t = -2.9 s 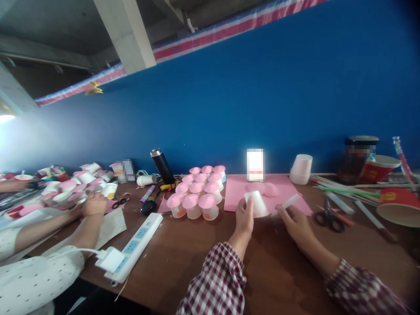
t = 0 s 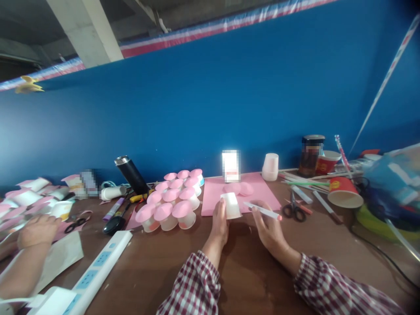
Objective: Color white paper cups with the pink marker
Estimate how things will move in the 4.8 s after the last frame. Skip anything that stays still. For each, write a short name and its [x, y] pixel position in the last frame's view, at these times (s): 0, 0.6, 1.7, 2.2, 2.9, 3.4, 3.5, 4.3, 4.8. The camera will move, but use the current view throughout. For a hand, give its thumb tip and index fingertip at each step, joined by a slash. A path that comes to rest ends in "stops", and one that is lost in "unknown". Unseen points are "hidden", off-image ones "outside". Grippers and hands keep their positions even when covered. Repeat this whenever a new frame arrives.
white marker with pink end: [263, 210] [262, 211] [265, 214] [268, 209] [264, 217] stops
right hand: [254, 206]/[249, 205] [252, 207]/[248, 207] [254, 209]/[249, 209] [258, 204]/[253, 207] [249, 215]/[247, 213] [247, 217]/[245, 216] stops

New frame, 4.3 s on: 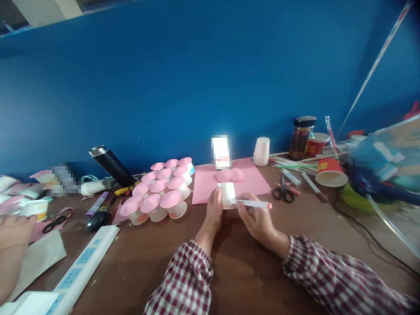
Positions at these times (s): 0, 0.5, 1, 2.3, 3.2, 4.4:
white marker with pink end: [252, 203] [252, 202] [253, 200] [260, 191] stops
right hand: [238, 202]/[236, 203] [238, 200]/[236, 203] [240, 199]/[238, 202] [249, 188]/[246, 192] stops

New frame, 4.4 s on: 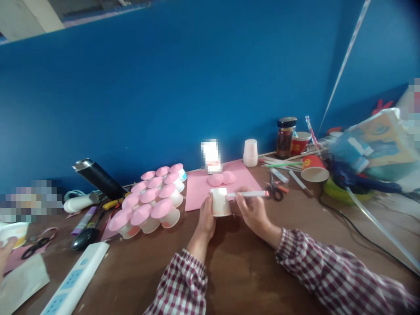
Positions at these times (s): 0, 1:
white marker with pink end: [249, 194] [241, 206]
right hand: [236, 192]/[235, 196] [231, 205]/[226, 203]

